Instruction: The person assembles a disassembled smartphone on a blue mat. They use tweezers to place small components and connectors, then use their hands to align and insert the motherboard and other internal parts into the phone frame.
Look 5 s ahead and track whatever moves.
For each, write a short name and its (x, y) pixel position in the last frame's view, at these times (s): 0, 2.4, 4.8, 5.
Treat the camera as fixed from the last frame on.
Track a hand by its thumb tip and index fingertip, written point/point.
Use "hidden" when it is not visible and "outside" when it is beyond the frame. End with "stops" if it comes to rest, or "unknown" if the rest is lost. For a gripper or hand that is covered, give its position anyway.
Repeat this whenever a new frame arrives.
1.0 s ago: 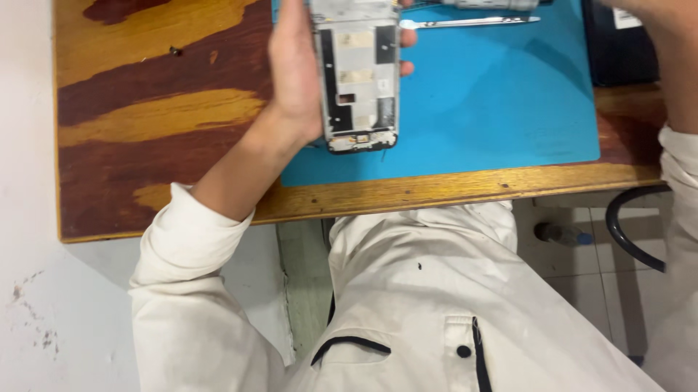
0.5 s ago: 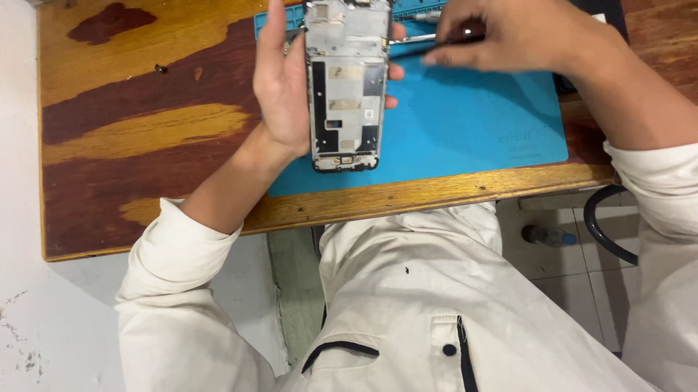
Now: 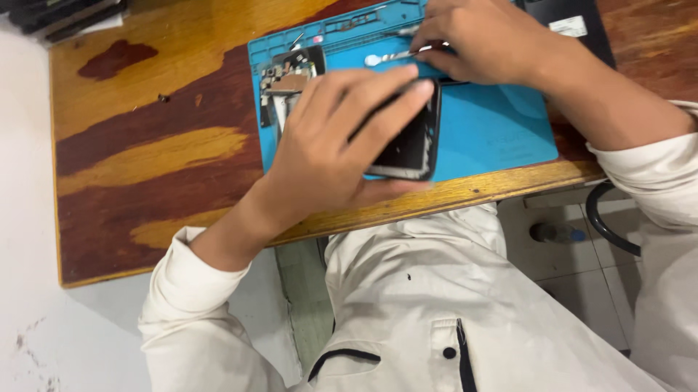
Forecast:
phone frame with metal interior: (393, 131) (370, 125) (376, 139) (377, 138)
metal pry tool: (412, 53) (436, 31) (421, 17) (421, 15)
small earpiece speaker: hidden (372, 54) (388, 70) (389, 70)
left hand: (416, 178)/(409, 89) (318, 59)/(385, 40) (342, 55)/(405, 69) (344, 56)/(405, 68)
right hand: (419, 60)/(410, 43) (458, 21)/(455, 39) outside outside

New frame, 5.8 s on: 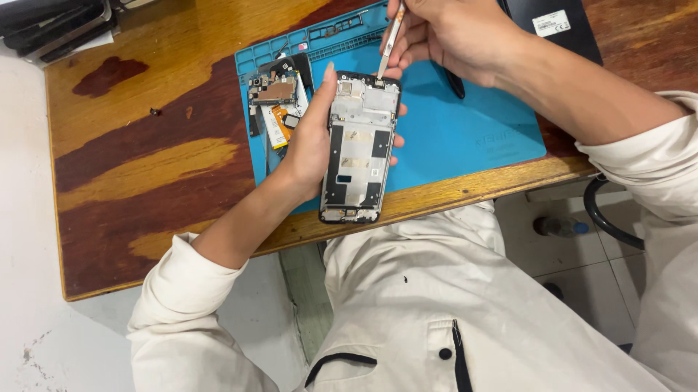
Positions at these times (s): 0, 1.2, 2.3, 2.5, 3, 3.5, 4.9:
phone frame with metal interior: (360, 148) (346, 142) (349, 158) (348, 157) (337, 145) (339, 153) (330, 149)
metal pry tool: (396, 24) (421, 72) (389, 46) (391, 45) (372, 84) (396, 125) (427, 119)
small earpiece speaker: (378, 83) (351, 70) (369, 103) (368, 102) hidden hidden (331, 86)
left hand: (326, 68)/(398, 89) (294, 68)/(372, 77) (309, 85)/(390, 92) (306, 83)/(388, 85) (283, 81)/(360, 77) (293, 91)/(365, 95) (336, 108)/(350, 102)
right hand: outside/(379, 13) (385, 66)/(387, 64) (400, 10)/(392, 54) (403, 13)/(395, 53) (368, 76)/(339, 71) (368, 100)/(349, 92) (374, 136)/(363, 95)

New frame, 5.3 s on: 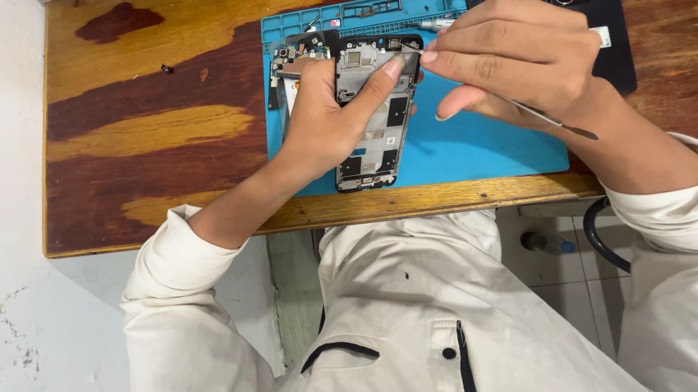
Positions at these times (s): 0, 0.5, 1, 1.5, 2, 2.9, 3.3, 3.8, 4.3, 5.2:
phone frame with metal interior: (378, 118) (378, 120) (376, 135) (376, 135) (376, 134) (370, 133) (370, 142) (369, 145) stops
metal pry tool: (510, 101) (513, 114) (471, 46) (457, 40) (452, 38) (461, 120) (442, 138) (470, 106) (450, 127) (470, 100)
small earpiece speaker: (394, 45) (396, 49) (408, 74) (404, 74) (402, 73) (398, 66) (401, 74) (405, 84) stops
left hand: (395, 70)/(409, 69) (395, 73)/(408, 74) (404, 94)/(412, 101) (403, 94)/(412, 101) (401, 93)/(411, 96) (391, 87)/(402, 93) (394, 97)/(401, 100) (395, 102)/(405, 104) (400, 112)/(412, 117) (397, 105)/(409, 112)
right hand: (430, 117)/(433, 54) (424, 123)/(427, 64) (487, 20)/(457, 42) outside/(443, 41) outside/(446, 40) (413, 79)/(415, 67) (409, 77)/(412, 62) (418, 92)/(415, 72) (408, 90)/(412, 78) (413, 86)/(415, 76)

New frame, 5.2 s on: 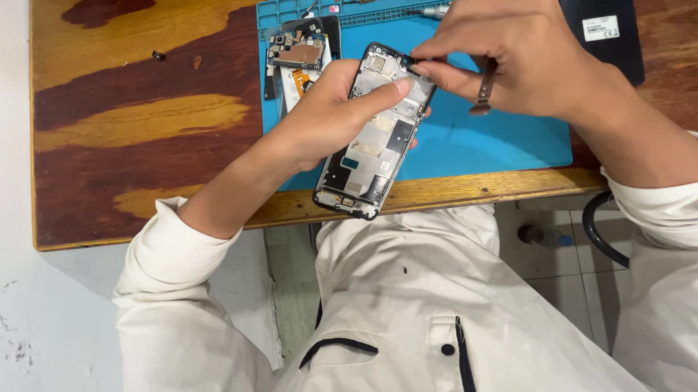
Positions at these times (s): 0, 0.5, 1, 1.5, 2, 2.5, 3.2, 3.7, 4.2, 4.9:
phone frame with metal interior: (375, 133) (376, 122) (379, 119) (385, 137) (385, 137) (385, 137) (385, 137) (381, 136) (381, 96) (357, 72)
metal pry tool: (487, 78) (531, 17) (534, 11) (509, 7) (496, 15) (516, 3) (453, 40) (486, 19) outside outside
black cleaning brush: (497, 79) (497, 79) (497, 79) (497, 79) (497, 79) (497, 79) (497, 79) (497, 79) outside outside
small earpiece speaker: (413, 63) (422, 42) (434, 32) (432, 38) (418, 54) (426, 23) (425, 47) (415, 45) stops
left hand: (407, 83)/(418, 92) (401, 69)/(411, 78) (399, 68)/(398, 38) (423, 75)/(404, 24) (409, 63)/(399, 59) (375, 30)/(355, 35) (376, 38)/(335, 75) (386, 112)/(367, 59) (380, 56)/(362, 21) (359, 27)/(363, 16)
right hand: (424, 63)/(427, 52) (437, 41)/(433, 39) (450, 24)/(444, 32) (449, 28)/(443, 42) (429, 45)/(429, 55) (439, 22)/(436, 25) (449, 48)/(432, 35) (486, 39)/(502, 20) outside outside

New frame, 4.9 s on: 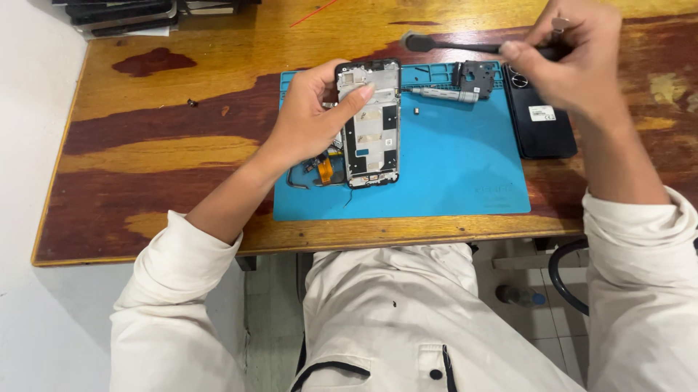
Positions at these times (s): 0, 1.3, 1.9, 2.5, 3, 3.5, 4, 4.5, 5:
phone frame with metal interior: (370, 124) (367, 126) (361, 132) (356, 135) (356, 133) (362, 130) (363, 128) (360, 130) (354, 130)
metal pry tool: (557, 30) (503, 40) (466, 72) (455, 58) (469, 45) (494, 21) (481, 44) (473, 44) (481, 50)
black cleaning brush: (485, 48) (448, 71) (420, 88) (417, 82) (433, 72) (470, 38) (449, 54) (432, 67) (439, 67)
left hand: (370, 93)/(373, 86) (364, 97)/(365, 91) (371, 103)/(370, 91) (367, 105)/(369, 93) (363, 102)/(364, 93) (361, 100)/(360, 96) (359, 94)/(360, 91) (346, 78)/(356, 88) (298, 61)/(364, 56)
right hand: (483, 44)/(514, 52) (449, 66)/(487, 73) (430, 79)/(454, 89) (417, 68)/(431, 74) (433, 39)/(450, 60) outside/(491, 45) (438, 30)/(461, 65) (420, 54)/(457, 73) (423, 46)/(462, 79)

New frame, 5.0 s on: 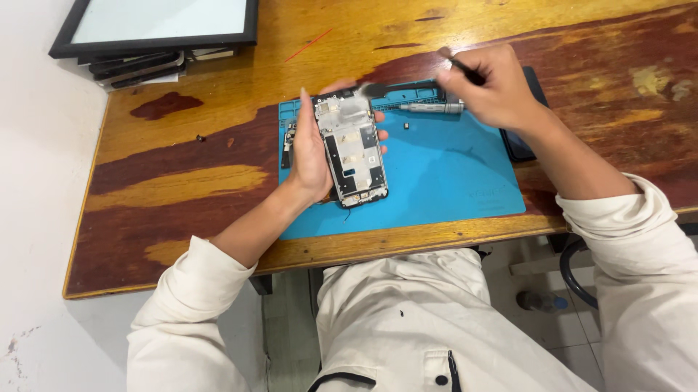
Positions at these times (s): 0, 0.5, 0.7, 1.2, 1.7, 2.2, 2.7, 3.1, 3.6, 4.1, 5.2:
phone frame with metal interior: (352, 147) (352, 146) (351, 146) (351, 153) (352, 153) (353, 154) (353, 154) (351, 155) (350, 155) (316, 128) (340, 149)
metal pry tool: (460, 64) (450, 71) (446, 78) (418, 106) (431, 104) (413, 121) (456, 82) (409, 119) (457, 69) (441, 81) (418, 124)
black cleaning brush: (423, 84) (419, 99) (413, 105) (391, 129) (398, 124) (380, 136) (432, 91) (384, 127) (418, 87) (412, 98) (408, 169)
left hand: (297, 91)/(357, 80) (305, 87)/(357, 67) (297, 92)/(359, 70) (292, 105)/(367, 75) (284, 105)/(372, 79) (289, 105)/(377, 82) (294, 97)/(381, 93) (290, 103)/(378, 89) (293, 106)/(372, 90) (240, 94)/(310, 51) (279, 92)/(361, 74)
right hand: (408, 67)/(447, 91) (405, 88)/(443, 94) (404, 93)/(439, 104) (392, 114)/(415, 127) (406, 102)/(421, 126) (393, 128)/(416, 136) (444, 79)/(446, 108) (396, 125)/(418, 139) (420, 74)/(453, 90) (407, 96)/(432, 104) (404, 135)/(399, 123)

